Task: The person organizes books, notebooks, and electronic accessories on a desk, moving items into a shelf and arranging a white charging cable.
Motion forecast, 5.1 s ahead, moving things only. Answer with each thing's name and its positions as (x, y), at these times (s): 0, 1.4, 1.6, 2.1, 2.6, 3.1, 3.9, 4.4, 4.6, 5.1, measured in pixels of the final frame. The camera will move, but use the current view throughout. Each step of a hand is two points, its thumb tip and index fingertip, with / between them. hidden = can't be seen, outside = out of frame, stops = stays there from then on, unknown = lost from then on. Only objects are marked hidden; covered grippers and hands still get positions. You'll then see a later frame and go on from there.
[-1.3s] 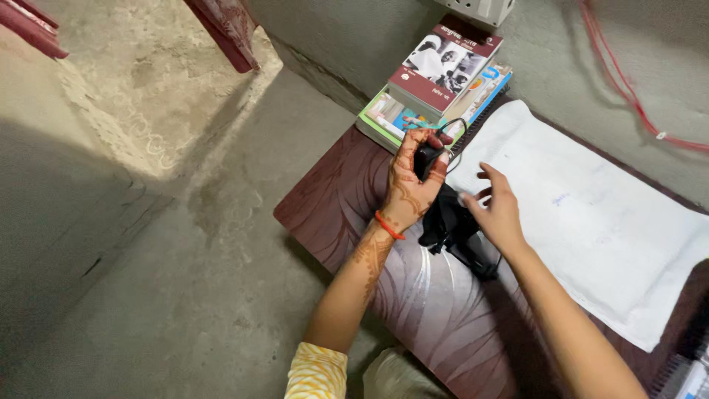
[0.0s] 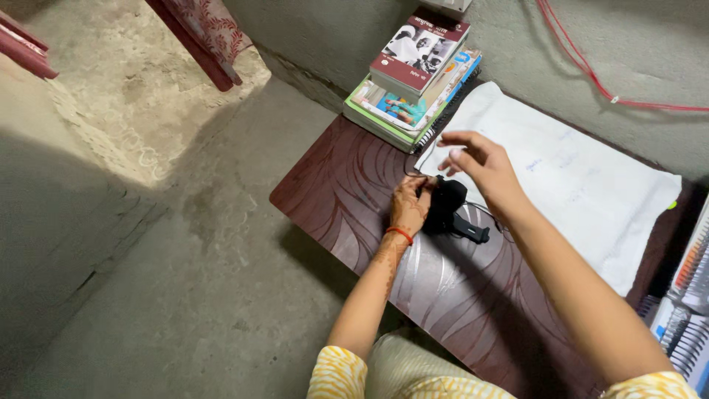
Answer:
black charger with cable: (421, 190) (393, 227) (410, 236) (388, 259) (382, 231) (392, 220) (595, 298) outside outside outside
black head strap with phone mount: (449, 211) (434, 219) (433, 222) (454, 215) (457, 226) (461, 234) (459, 219) stops
left hand: (434, 180)/(431, 181) (413, 230)/(399, 226) (429, 246)/(423, 244) (405, 252)/(409, 244) (393, 218)/(386, 218) (408, 206)/(401, 223) (578, 250)/(606, 256) (681, 343)/(658, 332) outside/(692, 318) outside
right hand: (456, 153)/(445, 140) (459, 246)/(441, 225) (461, 242)/(443, 228) (474, 244)/(474, 222) (489, 248)/(487, 228) (495, 268)/(487, 254) (599, 333)/(627, 316) outside outside outside

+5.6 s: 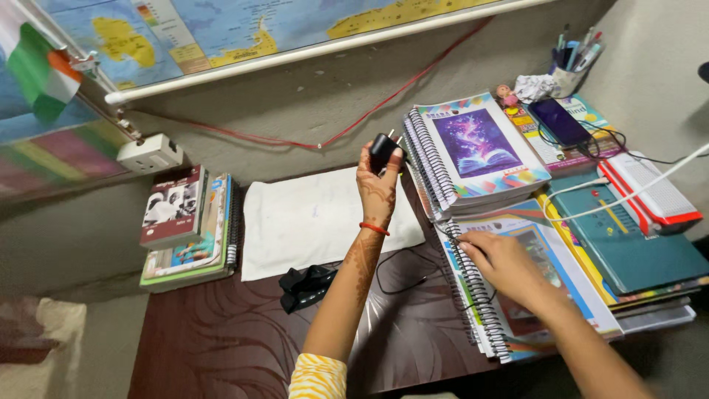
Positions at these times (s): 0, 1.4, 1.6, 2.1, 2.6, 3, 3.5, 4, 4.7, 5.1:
black charger with cable: (383, 152) (618, 193) (665, 202) outside outside outside outside outside outside outside
left hand: (397, 152)/(387, 141) (610, 194)/(591, 179) (669, 214)/(643, 193) outside outside outside outside outside outside outside
right hand: (467, 244)/(464, 238) (602, 287)/(582, 281) (686, 313)/(679, 302) outside outside outside outside outside outside outside

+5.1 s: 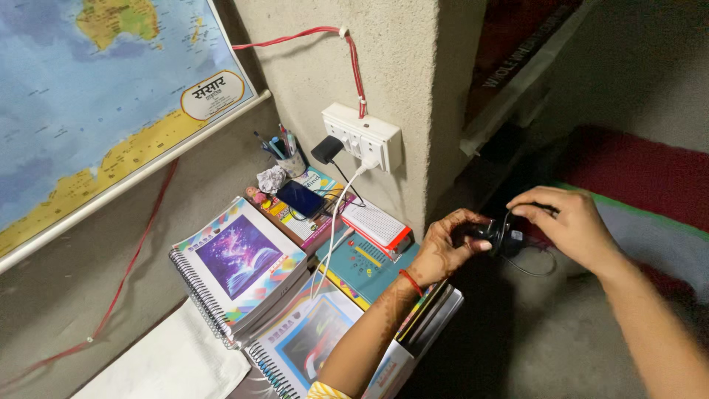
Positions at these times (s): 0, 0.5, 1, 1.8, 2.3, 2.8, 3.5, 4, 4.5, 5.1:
black charger with cable: (501, 235) (502, 170) (601, 177) (552, 113) (471, 109) hidden hidden hidden hidden hidden
left hand: (487, 245)/(488, 226) (504, 180)/(489, 169) (583, 187)/(574, 173) (548, 134)/(561, 112) (515, 137)/(519, 107) (505, 170)/(501, 149) (421, 306)/(418, 286) outside outside outside
right hand: (519, 211)/(513, 204) (535, 216)/(527, 214) (600, 163)/(593, 163) (561, 130)/(544, 128) (483, 119)/(465, 108) (443, 146)/(444, 142) (464, 199)/(461, 192) (341, 321)/(335, 322) outside outside

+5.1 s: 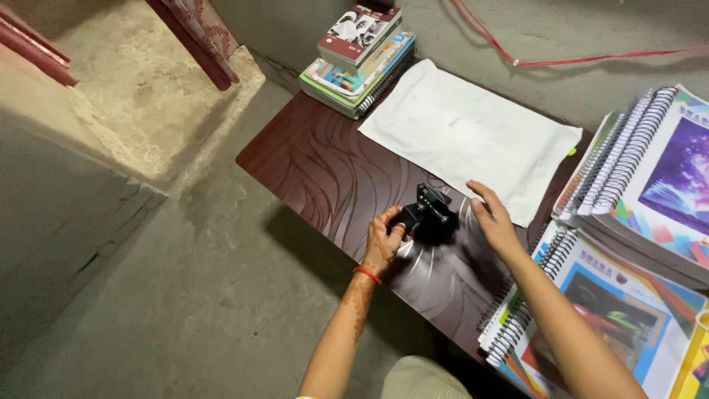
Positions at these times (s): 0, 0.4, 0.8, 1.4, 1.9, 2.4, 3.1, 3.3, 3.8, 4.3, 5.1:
black head strap with phone mount: (429, 216) (464, 247) (582, 349) outside outside hidden outside outside outside outside hidden
left hand: (402, 222)/(407, 211) (425, 228)/(442, 236) (583, 328)/(579, 339) outside outside unknown
right hand: (472, 201)/(469, 186) (516, 261)/(481, 247) (555, 386)/(552, 324) outside outside unknown

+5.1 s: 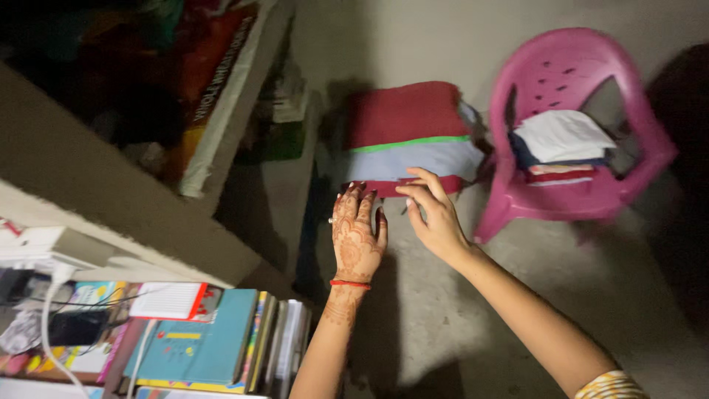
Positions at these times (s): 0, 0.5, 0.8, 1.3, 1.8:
left hand: (380, 212)/(370, 191) (524, 315)/(522, 286) (591, 391)/(593, 360) outside outside
right hand: (409, 202)/(401, 191) (573, 311)/(566, 294) (651, 398)/(645, 379) outside outside

